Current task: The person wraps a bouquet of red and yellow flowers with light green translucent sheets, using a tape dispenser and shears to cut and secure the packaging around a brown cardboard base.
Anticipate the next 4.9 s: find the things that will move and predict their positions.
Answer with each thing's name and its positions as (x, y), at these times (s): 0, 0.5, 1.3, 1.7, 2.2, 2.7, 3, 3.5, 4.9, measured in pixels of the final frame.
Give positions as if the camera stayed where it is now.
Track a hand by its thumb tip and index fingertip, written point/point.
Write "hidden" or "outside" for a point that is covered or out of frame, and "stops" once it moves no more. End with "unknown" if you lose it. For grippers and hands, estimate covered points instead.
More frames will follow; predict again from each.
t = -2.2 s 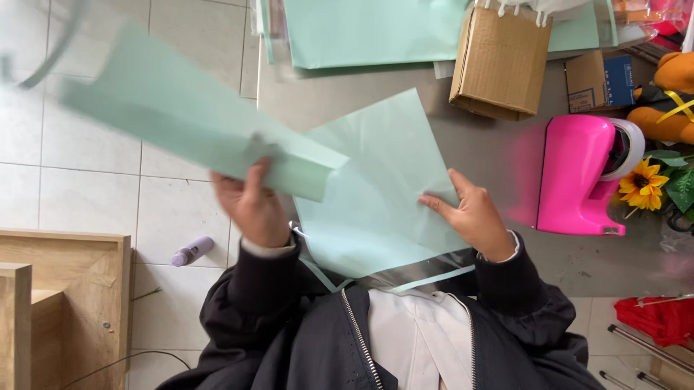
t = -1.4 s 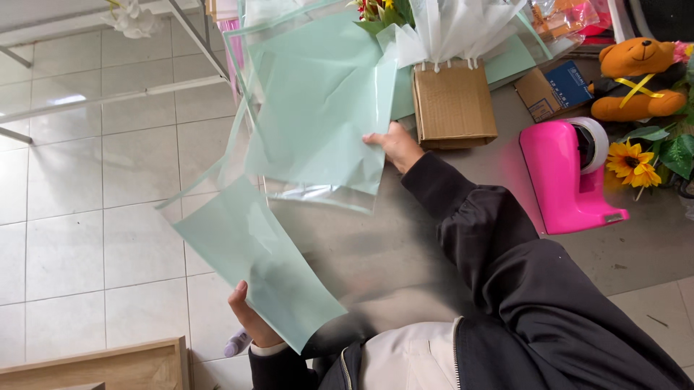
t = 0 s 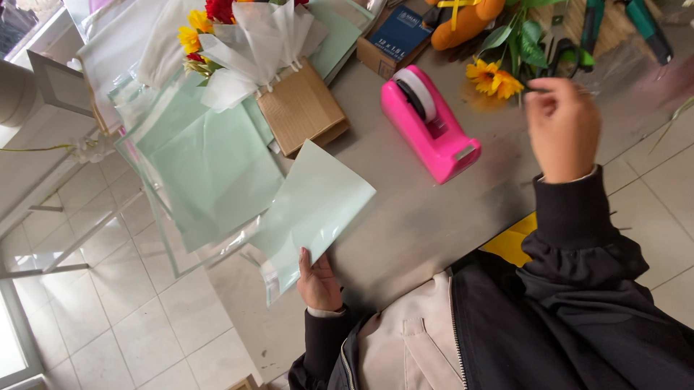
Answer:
light green folded wrapping sheet: (312, 214) (345, 206) (364, 216) (362, 218) (336, 233) (332, 226) (333, 229) (330, 231) (329, 234)
black-handled scissors: (566, 49) (566, 49) (577, 89) (641, 74) (583, 120) (491, 205) (466, 221) (482, 234) (473, 243)
left hand: (303, 257)/(305, 248) (386, 241)/(397, 228) (395, 243)/(385, 219) (401, 225)/(375, 209) (429, 236)/(384, 210) (439, 240)/(384, 206) (420, 232)/(377, 210) (390, 227)/(364, 211) (390, 228)/(365, 212)
right hand: (530, 99)/(532, 91) (563, 84)/(564, 107) (604, 94)/(581, 93) (693, 100)/(667, 72) (586, 191)/(561, 124) (521, 235)/(479, 211) (499, 251)/(470, 214) (532, 255)/(511, 224) (515, 264)/(509, 232)

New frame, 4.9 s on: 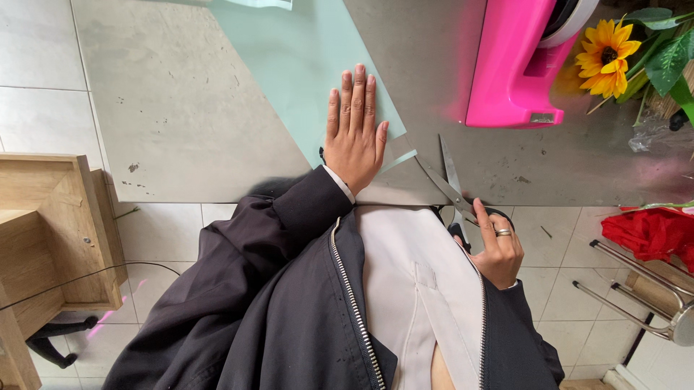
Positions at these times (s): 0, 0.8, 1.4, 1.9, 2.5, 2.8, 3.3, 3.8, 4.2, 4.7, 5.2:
light green folded wrapping sheet: (309, 76) (297, 78) (296, 73) (314, 72) (314, 75) (312, 70) (300, 76) (297, 73) (304, 73) (328, 82) (328, 82)
black-handled scissors: (461, 203) (444, 178) (434, 165) (432, 175) (406, 143) (396, 118) (376, 109) (370, 82) outside (377, 113) (403, 108)
left hand: (386, 125)/(373, 83) (389, 117)/(360, 76) (392, 116)/(360, 75) (404, 125)/(376, 81) (409, 130)/(378, 83) (403, 136)/(379, 88) (391, 147)/(364, 99) (387, 151)/(359, 101) (385, 156)/(365, 106) (166, 4)/(114, 17) outside
right hand: (458, 235)/(479, 207) (444, 208)/(462, 187) (429, 200)/(449, 175) (430, 210)/(446, 185) (414, 180)/(428, 153) (406, 156)/(420, 126) (387, 137)/(404, 96) (384, 98)/(392, 63) (374, 25)/outside (390, 149)/(404, 110) (407, 147)/(424, 119)

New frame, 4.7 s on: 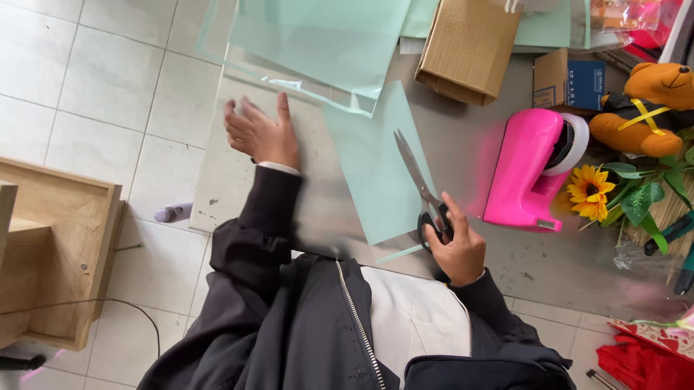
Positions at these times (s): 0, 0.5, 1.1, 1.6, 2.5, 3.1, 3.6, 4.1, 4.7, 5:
large light green square sheet: (309, 43) outside outside outside stops
black-handled scissors: (426, 197) (438, 201) (644, 236) (686, 257) (632, 237) stops
left hand: (291, 100)/(250, 100) (278, 3)/(271, 5) outside (382, 204)/(397, 158) unknown
right hand: (424, 227)/(443, 199) (438, 228)/(456, 209) (621, 254)/(673, 255) (669, 260)/outside unknown

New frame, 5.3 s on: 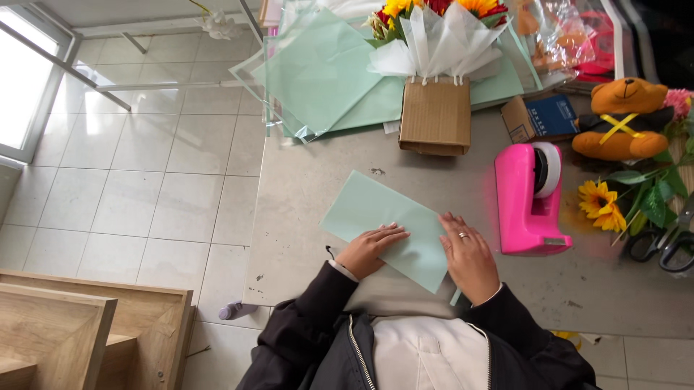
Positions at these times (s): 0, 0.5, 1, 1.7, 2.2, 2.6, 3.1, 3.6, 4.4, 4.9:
light green folded wrapping sheet: (390, 230) (409, 183) (396, 209) (336, 206) (316, 199) (321, 207) (345, 198) (354, 197) (373, 195) (354, 183)
light green cut wrapping piece: hidden hidden (452, 172) (378, 208) stops
flower bouquet with cardboard base: (437, 80) (437, 80) (437, 80) (437, 80) (437, 80) (437, 80) (437, 80) (439, 116) (452, 208) (440, 214)
left hand: (390, 253)/(409, 239) (413, 220)/(405, 212) (375, 207)/(385, 215) (334, 218)/(335, 217) (348, 223)/(344, 217) (356, 219)/(347, 213) (365, 222)/(354, 219) (371, 222)/(362, 213) (391, 218)/(375, 211) (389, 215)/(374, 208)
right hand: (441, 243)/(441, 222) (447, 248)/(485, 209) (457, 220)/(463, 228) (374, 258)/(378, 255) (361, 244)/(365, 248) (375, 247)/(382, 248) (437, 164)/(451, 156) (444, 97)/(457, 109) (476, 242)/(466, 236) (465, 264)/(471, 252)

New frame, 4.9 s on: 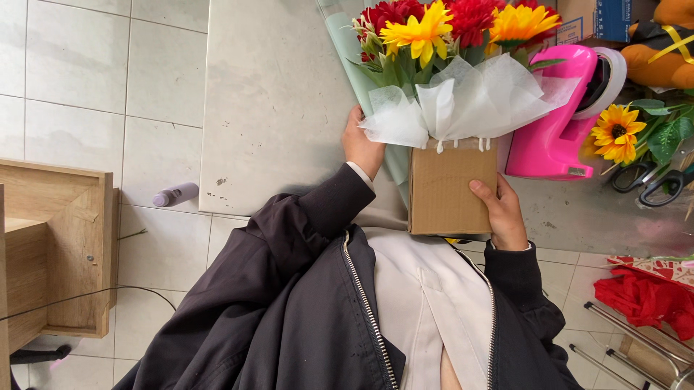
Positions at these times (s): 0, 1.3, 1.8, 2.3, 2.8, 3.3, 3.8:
light green folded wrapping sheet: (352, 65) (347, 61) (325, 10) (471, 186) (436, 170) (448, 131) (460, 139)
flower bouquet with cardboard base: (455, 125) (448, 123) (481, 86) (447, 92) outside outside (339, 18)
left hand: (396, 119)/(375, 106) (429, 151)/(413, 136) (429, 161)/(445, 117) (385, 74)/(402, 48) (333, 25)/(362, 24) (307, 0)/(336, 12) (317, 33)/(339, 26)
right hand: (472, 186)/(477, 172) (462, 186)/(467, 174) (462, 188)/(489, 158) (551, 150)/(552, 133) (580, 139)/(608, 105) (611, 247)/(571, 223) (598, 211)/(591, 211)

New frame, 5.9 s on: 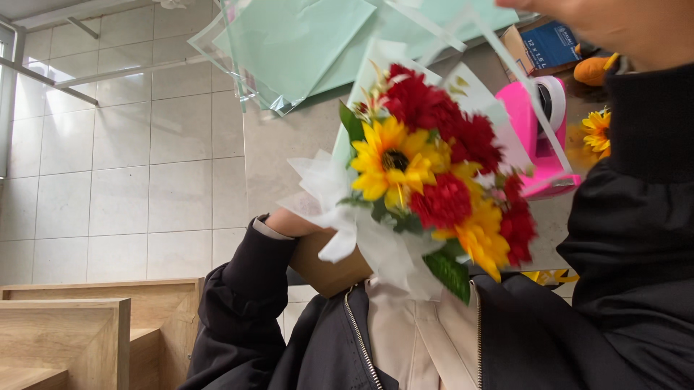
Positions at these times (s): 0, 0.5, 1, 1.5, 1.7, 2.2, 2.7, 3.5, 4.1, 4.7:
light green folded wrapping sheet: (363, 92) (324, 114) (337, 147) (373, 190) (375, 196) (370, 189) (394, 194) (404, 201) (437, 215) (444, 216)
flower bouquet with cardboard base: (401, 190) (228, 146) (232, 141) (268, 134) (269, 138) (269, 141) (309, 139) (323, 129) (376, 132) (379, 127)
left hand: (345, 218)/(352, 191) (225, 127)/(226, 124) (242, 137)/(243, 130) (271, 155)/(279, 152) (273, 160)/(280, 156) (277, 156)/(284, 156) (310, 158)/(317, 155) (332, 142)/(352, 149) (383, 162)/(403, 165) (391, 162)/(413, 163)

